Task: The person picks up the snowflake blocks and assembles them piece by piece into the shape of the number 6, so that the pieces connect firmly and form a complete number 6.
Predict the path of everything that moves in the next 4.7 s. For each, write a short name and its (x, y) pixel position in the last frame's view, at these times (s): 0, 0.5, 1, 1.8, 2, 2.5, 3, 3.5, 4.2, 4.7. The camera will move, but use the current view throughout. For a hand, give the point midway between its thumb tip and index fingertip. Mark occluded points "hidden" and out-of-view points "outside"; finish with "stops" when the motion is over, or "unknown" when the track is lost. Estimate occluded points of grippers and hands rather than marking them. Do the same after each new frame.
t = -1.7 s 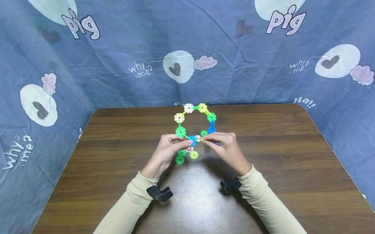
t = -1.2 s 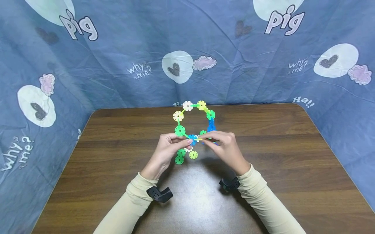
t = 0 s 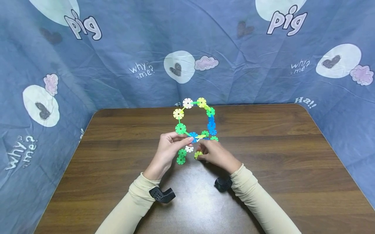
yellow snowflake block: (201, 136) (200, 138) (201, 139) (200, 138) (199, 136) (197, 136) (190, 137) (187, 134) stops
yellow snowflake block: (199, 155) (211, 138) (209, 139) (208, 136) (206, 135) (205, 137) (197, 139) (195, 136) stops
right hand: (192, 154) (207, 136) (204, 137) (203, 136) (202, 135) (201, 137) (194, 140) (209, 137) (209, 138) (212, 142)

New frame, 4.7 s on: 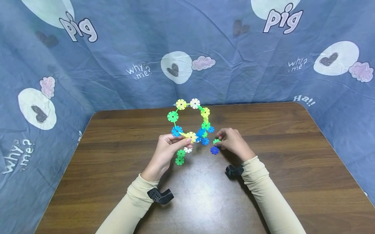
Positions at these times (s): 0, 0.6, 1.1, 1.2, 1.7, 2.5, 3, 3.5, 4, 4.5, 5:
multicolored snowflake block assembly: (189, 121) (189, 120) (191, 122) (192, 122) (194, 124) (189, 118) (195, 118) (194, 119) (195, 120) (200, 125) (198, 129)
green snowflake block: (217, 142) (211, 132) (202, 136) (202, 137) (200, 139) (197, 135) (196, 136) (196, 138) (196, 138) (199, 142) (197, 145)
left hand: (185, 140) (184, 140) (185, 140) (185, 140) (187, 142) (184, 138) (182, 138) (182, 139) (183, 140) (182, 136) (175, 129)
right hand: (210, 142) (207, 134) (197, 137) (197, 138) (196, 140) (205, 132) (200, 131) (199, 133) (206, 125) (210, 124) (209, 127)

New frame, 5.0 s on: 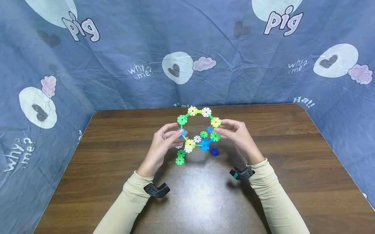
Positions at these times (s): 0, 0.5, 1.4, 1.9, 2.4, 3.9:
multicolored snowflake block assembly: (199, 129) (196, 134) (193, 141) (179, 159) (185, 168) (186, 169)
yellow snowflake block: (186, 138) (186, 147) (178, 150) hidden hidden hidden
yellow snowflake block: (190, 144) (191, 150) (182, 156) (161, 158) (167, 166) (169, 165)
green snowflake block: (197, 145) (199, 150) (189, 158) (162, 165) (168, 174) (170, 173)
light blue snowflake block: (205, 142) (205, 142) (205, 142) (205, 142) (205, 141) (197, 148)
left hand: (176, 129) (177, 132) (174, 131) (176, 138) (183, 148) (185, 148)
right hand: (210, 127) (208, 131) (205, 144) (206, 145) (199, 141) (194, 149)

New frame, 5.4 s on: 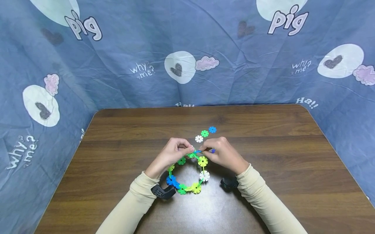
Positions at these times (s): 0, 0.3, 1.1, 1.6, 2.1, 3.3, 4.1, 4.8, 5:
multicolored snowflake block assembly: (187, 173) (188, 173) (189, 175) (188, 175) (188, 174) (190, 175) (194, 180) (192, 175) (196, 178)
yellow snowflake block: (171, 168) (170, 167) (171, 173) (170, 174) (170, 174) (172, 176) (176, 184) (174, 176) (178, 180)
green snowflake block: (171, 174) (171, 175) (173, 181) (172, 182) (172, 182) (175, 184) (179, 191) (177, 183) (181, 188)
white snowflake block: (199, 138) (199, 138) (198, 138) (202, 142) (202, 147) (202, 147) (202, 151) stops
left hand: (188, 150) (187, 150) (185, 151) (188, 153) (189, 153) (191, 153) (192, 157) (191, 154) (193, 157)
right hand: (195, 151) (195, 151) (192, 138) (196, 141) (198, 146) (197, 147) (197, 150) stops

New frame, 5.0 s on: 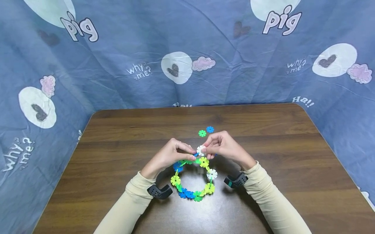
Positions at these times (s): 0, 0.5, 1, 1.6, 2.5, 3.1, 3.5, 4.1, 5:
multicolored snowflake block assembly: (194, 178) (193, 181) (189, 184) (189, 184) (190, 184) (190, 185) (189, 186) (190, 185) (198, 183)
yellow snowflake block: hidden hidden hidden (172, 182) (172, 183) (172, 182) hidden hidden (181, 190)
yellow snowflake block: (175, 180) (174, 182) (171, 187) (172, 190) (172, 190) (172, 189) (170, 187) (172, 188) (184, 197)
green snowflake block: (179, 188) (177, 189) (174, 196) (176, 196) (176, 197) (176, 196) (172, 196) (175, 197) (191, 201)
light blue snowflake block: (196, 155) (197, 157) (191, 160) (188, 159) (189, 159) (189, 159) (189, 160) (190, 159) (188, 161)
white snowflake block: (201, 150) (201, 152) (195, 154) (193, 154) (193, 154) (194, 154) (194, 155) (194, 154) (191, 155)
green snowflake block: (202, 133) (202, 133) (202, 133) (201, 133) (202, 141) (199, 148) (199, 151) (198, 150) (193, 147)
left hand: (191, 156) (192, 158) (188, 155) (186, 154) (186, 154) (187, 153) (187, 155) (188, 153) (188, 148)
right hand: (197, 150) (197, 152) (190, 151) (195, 133) (196, 141) (195, 148) (194, 151) (192, 148) (205, 149)

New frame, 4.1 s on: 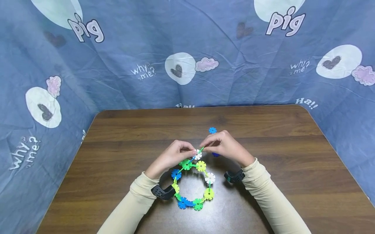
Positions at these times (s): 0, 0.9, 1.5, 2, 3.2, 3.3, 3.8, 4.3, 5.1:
multicolored snowflake block assembly: (193, 185) (201, 184) (202, 189) (197, 188) (193, 194) stops
yellow snowflake block: hidden (184, 190) (184, 194) (179, 190) (176, 201) stops
yellow snowflake block: (175, 189) (187, 197) (186, 202) (180, 198) (179, 208) stops
green snowflake block: (178, 197) (194, 201) (193, 206) (186, 203) (187, 212) stops
light blue snowflake block: (193, 159) (191, 162) (193, 166) (192, 164) (183, 171) (181, 170) stops
white snowflake block: (197, 154) (194, 155) (196, 160) (196, 158) (185, 164) (184, 163) stops
green snowflake block: (201, 150) (196, 147) (200, 152) (199, 151) (188, 157) (187, 156) stops
dark blue snowflake block: (216, 154) (213, 151) (203, 144) (203, 145) (191, 150) (190, 149) (185, 149) stops
white snowflake block: hidden hidden hidden hidden hidden (193, 150) (191, 150) (194, 141) (192, 144)
left hand: (191, 153) (191, 148) (194, 153) (193, 153) (184, 151) (183, 150) stops
right hand: (196, 149) (208, 150) (199, 142) (198, 143) (190, 144) (189, 146) (185, 151) (188, 144) (187, 145)

